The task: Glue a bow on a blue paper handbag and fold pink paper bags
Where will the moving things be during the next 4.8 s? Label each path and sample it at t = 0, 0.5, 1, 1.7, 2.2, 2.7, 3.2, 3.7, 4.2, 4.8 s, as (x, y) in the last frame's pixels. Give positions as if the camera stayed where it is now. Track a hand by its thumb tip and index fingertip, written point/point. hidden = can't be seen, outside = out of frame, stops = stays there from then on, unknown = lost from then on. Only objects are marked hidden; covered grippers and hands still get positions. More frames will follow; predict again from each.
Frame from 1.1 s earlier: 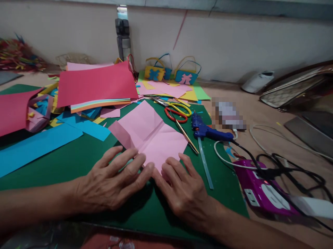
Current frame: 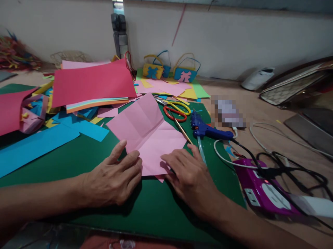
creased pink paper sheet: (148, 136) (146, 134) (150, 133) (152, 132) (151, 130) (152, 130) (152, 130) (157, 137) (145, 134) (145, 131)
left hand: (135, 173)/(138, 172) (140, 150)/(137, 158) (147, 144)/(141, 150) (150, 146)/(142, 151) (150, 154)/(146, 157) (152, 161)/(148, 162) (152, 160)/(148, 163) (148, 133)/(153, 135) (136, 174)/(137, 164) (134, 168)/(133, 163)
right hand: (168, 164)/(162, 163) (164, 160)/(159, 152) (162, 163)/(156, 159) (165, 161)/(156, 156) (166, 162)/(158, 158) (167, 163)/(159, 157) (166, 160)/(158, 152) (165, 160)/(156, 154) (156, 158)/(155, 155) (158, 157)/(156, 155)

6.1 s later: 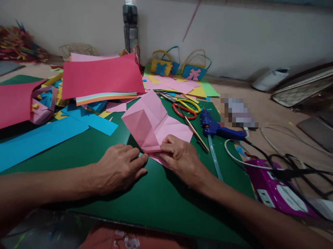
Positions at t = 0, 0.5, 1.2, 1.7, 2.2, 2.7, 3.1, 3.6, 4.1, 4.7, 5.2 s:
creased pink paper sheet: (154, 127) (155, 128) (159, 127) (152, 136) (129, 154) (130, 183) (124, 174) (123, 172) (151, 179) (153, 181) (156, 184)
left hand: (145, 166)/(145, 160) (146, 165)/(144, 159) (146, 177)/(148, 171) (177, 82)/(158, 90) (152, 147)/(155, 149) (150, 156)/(153, 156) (146, 143)/(150, 134) (144, 137)/(148, 144) (161, 147)/(158, 153) (153, 150)/(158, 150) (152, 149)/(158, 150)
right hand: (160, 151)/(163, 161) (158, 151)/(162, 160) (164, 154)/(160, 157) (159, 159)/(161, 163) (166, 158)/(167, 162) (180, 155)/(166, 149) (173, 157)/(158, 151) (172, 155)/(159, 153) (186, 147)/(170, 143) (178, 149)/(171, 136) (168, 152)/(171, 155)

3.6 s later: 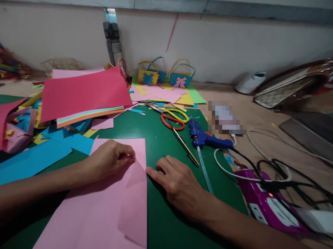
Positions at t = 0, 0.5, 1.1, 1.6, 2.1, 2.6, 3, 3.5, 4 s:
creased pink paper sheet: (107, 201) (139, 204) (140, 207) (143, 211) (146, 210) (147, 206) (149, 204) (145, 207) (144, 211)
left hand: (130, 156)/(135, 162) (148, 164)/(146, 171) (140, 168)/(146, 168) (140, 168)/(146, 167) (138, 163)/(143, 166) (139, 174)/(138, 180) (141, 171)/(137, 175) (143, 176)/(144, 174) (151, 165)/(147, 171)
right hand: (160, 174)/(147, 171) (172, 165)/(156, 162) (162, 172)/(156, 155) (154, 172)/(158, 175) (163, 162)/(160, 168) (163, 162)/(159, 168) (162, 163)/(159, 167) (162, 162)/(158, 167) (156, 165)/(159, 171)

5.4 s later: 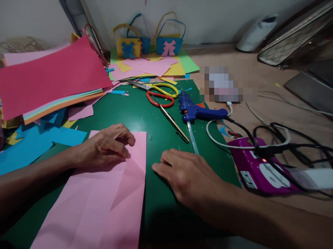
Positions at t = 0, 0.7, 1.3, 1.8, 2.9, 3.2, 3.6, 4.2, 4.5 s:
creased pink paper sheet: (99, 194) (101, 189) (102, 187) (101, 189) (95, 194) (90, 192) (95, 187) (113, 182) (116, 181)
left hand: (128, 155)/(130, 159) (129, 154)/(129, 157) (129, 154)/(129, 157) (129, 155)/(130, 158) (135, 151)/(130, 154) (132, 149)/(130, 153) (129, 147)/(123, 154) (129, 149)/(133, 150) (129, 147)/(133, 150)
right hand: (161, 171)/(160, 176) (138, 153)/(142, 152) (149, 164)/(152, 167) (149, 167)/(158, 174) (151, 166)/(158, 171) (151, 167)/(158, 172) (150, 166)/(162, 172) (145, 152)/(139, 158) (143, 151)/(139, 157)

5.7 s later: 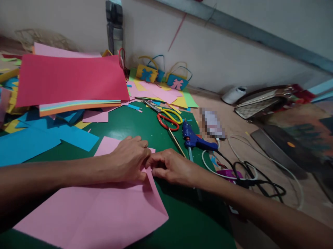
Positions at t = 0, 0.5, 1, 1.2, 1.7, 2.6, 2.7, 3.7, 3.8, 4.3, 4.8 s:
creased pink paper sheet: (104, 199) (111, 187) (113, 163) (131, 146) (142, 154) (141, 160) (140, 160) (130, 184) (130, 185) (135, 185) (138, 188)
left hand: (146, 170)/(141, 164) (139, 162)/(141, 164) (133, 141)/(137, 138) (109, 110)/(113, 100) (127, 184)/(128, 176) (117, 144)/(120, 141) (117, 146)/(122, 136) (129, 231)/(108, 202) (129, 233)/(110, 204) (136, 231)/(128, 208) (140, 222)/(133, 208)
right hand: (156, 173)/(149, 176) (156, 173)/(149, 175) (152, 170)/(151, 172) (150, 174)/(156, 182) (149, 176)/(159, 190) (173, 191)/(169, 194) (176, 192)/(173, 198) (157, 173)/(159, 183) (159, 172)/(161, 183) (169, 171)/(168, 183) (160, 190)/(171, 192)

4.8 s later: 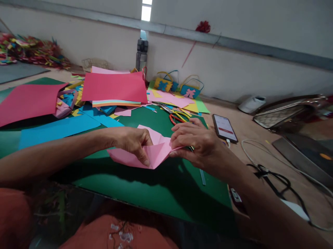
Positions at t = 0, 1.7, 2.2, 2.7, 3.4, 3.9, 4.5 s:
creased pink paper sheet: (152, 149) (146, 166) (143, 165) (144, 166) (172, 164) (182, 155) (181, 153)
left hand: (152, 168)/(147, 166) (163, 171)/(151, 165) (162, 170)/(156, 166) unknown
right hand: (167, 150)/(174, 154) (168, 145)/(165, 151) (166, 142)/(162, 148) (164, 143)/(160, 146) (203, 162)/(195, 166) (165, 182)/(159, 174) (162, 176)/(158, 170)

